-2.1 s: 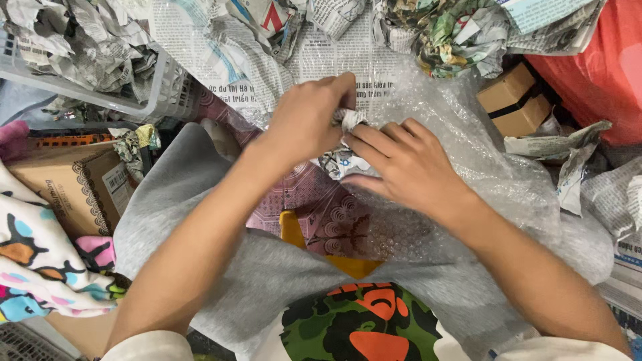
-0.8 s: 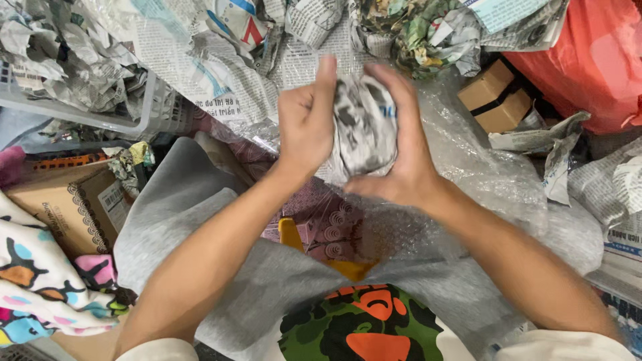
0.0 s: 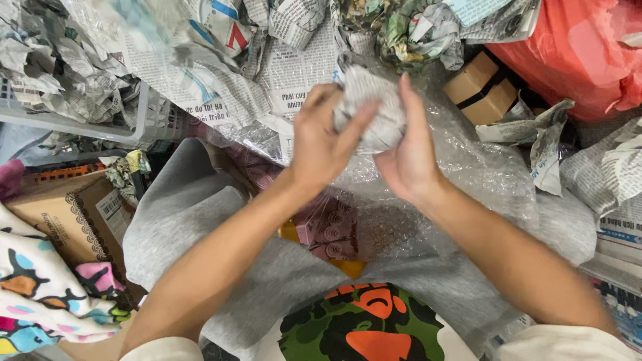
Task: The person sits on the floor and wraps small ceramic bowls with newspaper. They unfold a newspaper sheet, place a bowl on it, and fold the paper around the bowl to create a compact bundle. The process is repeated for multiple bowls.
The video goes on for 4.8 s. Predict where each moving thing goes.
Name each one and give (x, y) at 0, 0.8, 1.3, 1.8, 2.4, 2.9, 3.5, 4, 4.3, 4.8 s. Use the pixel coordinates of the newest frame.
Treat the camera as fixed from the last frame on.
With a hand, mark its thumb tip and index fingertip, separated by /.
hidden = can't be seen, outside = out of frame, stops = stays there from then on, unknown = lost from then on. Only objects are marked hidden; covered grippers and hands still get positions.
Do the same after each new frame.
newspaper-wrapped bowl: (369, 110) (368, 104) (377, 96) (366, 128) (375, 143) (372, 153) (357, 147) (356, 149) (362, 150) (373, 181)
left hand: (374, 111)/(367, 104) (384, 114)/(371, 104) (374, 117)/(352, 80) (376, 121)/(352, 135) (382, 194)/(369, 149) (392, 185)/(348, 178) (377, 149)/(342, 168) (368, 130)/(350, 156) (369, 174)/(355, 160) (382, 244)/(341, 210)
right hand: (410, 86)/(366, 86) (404, 77)/(355, 89) (417, 65)/(371, 63) (387, 85)/(347, 96) (403, 112)/(372, 115) (392, 96)/(360, 141) (401, 126)/(356, 117) (347, 206)/(344, 108) (376, 187)/(349, 140) (393, 230)/(343, 164)

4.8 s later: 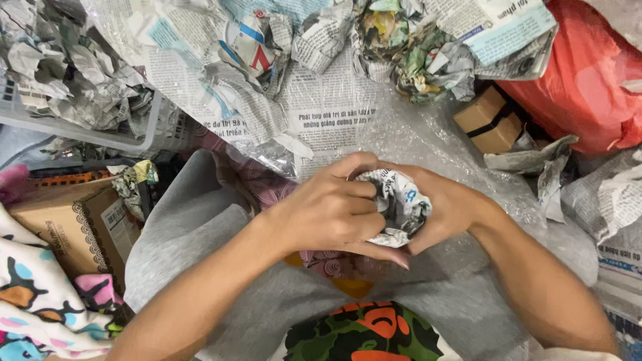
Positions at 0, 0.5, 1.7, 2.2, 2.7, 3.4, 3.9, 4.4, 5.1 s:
newspaper-wrapped bowl: (393, 206) (372, 155) (341, 80) (337, 84) stops
newspaper sheet with red masthead: hidden hidden hidden hidden (326, 38) (346, 145) (377, 162) (369, 123) (394, 125)
left hand: (397, 266)/(357, 230) (397, 189)/(358, 188) (328, 117)/(313, 67) (321, 125)/(282, 62) (282, 52)/(257, 16) (328, 112)/(338, 44) (321, 160)/(347, 111) (320, 128)/(336, 128) (339, 127)/(329, 106)
right hand: (406, 252)/(358, 184) (348, 213)/(369, 119) (380, 74)/(374, 34) (354, 23)/(358, 9) (364, 67)/(368, 24) (433, 202)/(425, 167) (493, 152)/(494, 102) (432, 148)/(447, 99) (386, 205)/(404, 157)

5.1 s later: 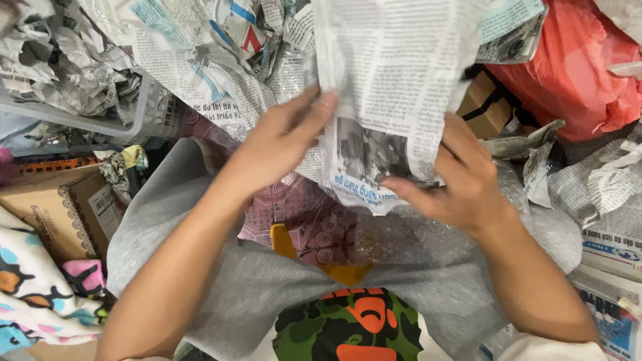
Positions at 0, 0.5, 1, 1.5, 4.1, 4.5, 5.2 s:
newspaper sheet with red masthead: (391, 100) (385, 104) (358, 102) (421, 113) (365, 138) (358, 133) (347, 143)
left hand: (333, 100)/(324, 82) (346, 127)/(317, 60) (294, 99)/(287, 70) (357, 185)/(374, 160) (340, 98)/(351, 45) (346, 146)/(331, 105) (347, 149)/(325, 87)
right hand: (380, 184)/(400, 133) (368, 219)/(377, 118) (445, 105)/(485, 58) (449, 100)/(492, 60) (432, 140)/(453, 147) (423, 144)/(460, 151) unknown

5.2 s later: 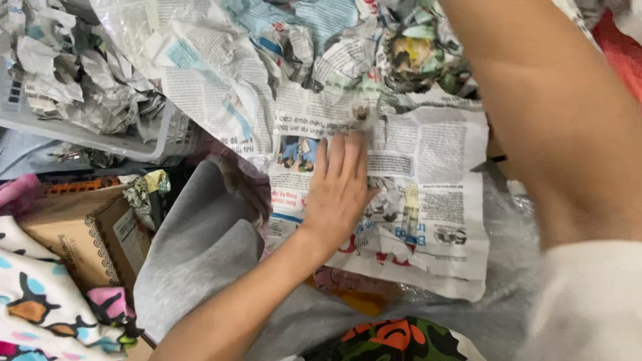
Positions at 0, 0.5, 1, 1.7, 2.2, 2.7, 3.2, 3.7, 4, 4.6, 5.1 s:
newspaper sheet with red masthead: (379, 186) (375, 182) (393, 197) (396, 177) (413, 182) (421, 177) (425, 171) (413, 154) (410, 148) (404, 141) (396, 138)
left hand: (378, 189)/(359, 131) (381, 193)/(375, 140) (371, 189)/(362, 141) (318, 175)/(308, 137) (354, 182)/(375, 152) (343, 228)/(386, 159) (374, 226)/(384, 188) (373, 196)/(374, 167) (373, 197)/(370, 147) (373, 186)/(333, 111) (375, 179)/(364, 146)

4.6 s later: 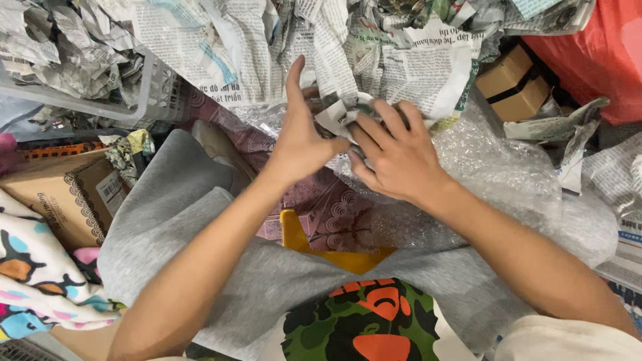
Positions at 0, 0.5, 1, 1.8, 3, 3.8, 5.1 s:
newspaper sheet with red masthead: (376, 85) (370, 85) (370, 89) (350, 110) (343, 132) (352, 114) (380, 113)
left hand: (346, 137)/(300, 55) (350, 131)/(338, 98) (346, 133)/(327, 88) (338, 122)/(339, 79) (330, 117)/(358, 88) (343, 104)/(349, 85) (342, 83)/(352, 118)
right hand: (354, 155)/(359, 128) (358, 152)/(358, 133) (385, 142)/(461, 56) (392, 144)/(361, 125) (353, 164)/(348, 133) (372, 132)/(370, 117) (426, 72)/(401, 75)

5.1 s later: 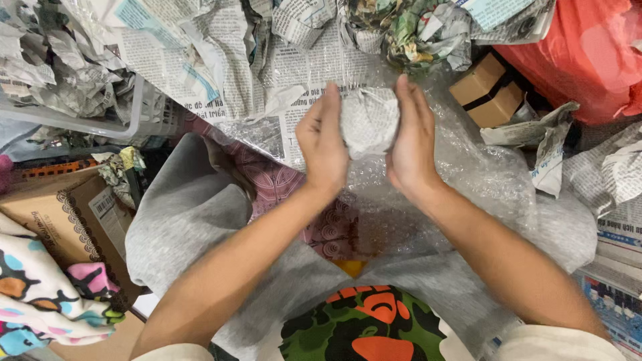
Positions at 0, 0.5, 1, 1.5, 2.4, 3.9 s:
newspaper sheet with red masthead: (368, 120) (378, 137) (383, 147) (392, 136) (330, 127) hidden
left hand: (332, 94)/(343, 127) (367, 100)/(367, 124) (354, 101)/(357, 147) (364, 114)/(376, 123) (292, 72)/(315, 113) (225, 24)/outside
right hand: (409, 81)/(387, 85) (409, 86)/(389, 126) (425, 98)/(393, 123) (418, 84)/(408, 101) (345, 83)/(344, 119) unknown

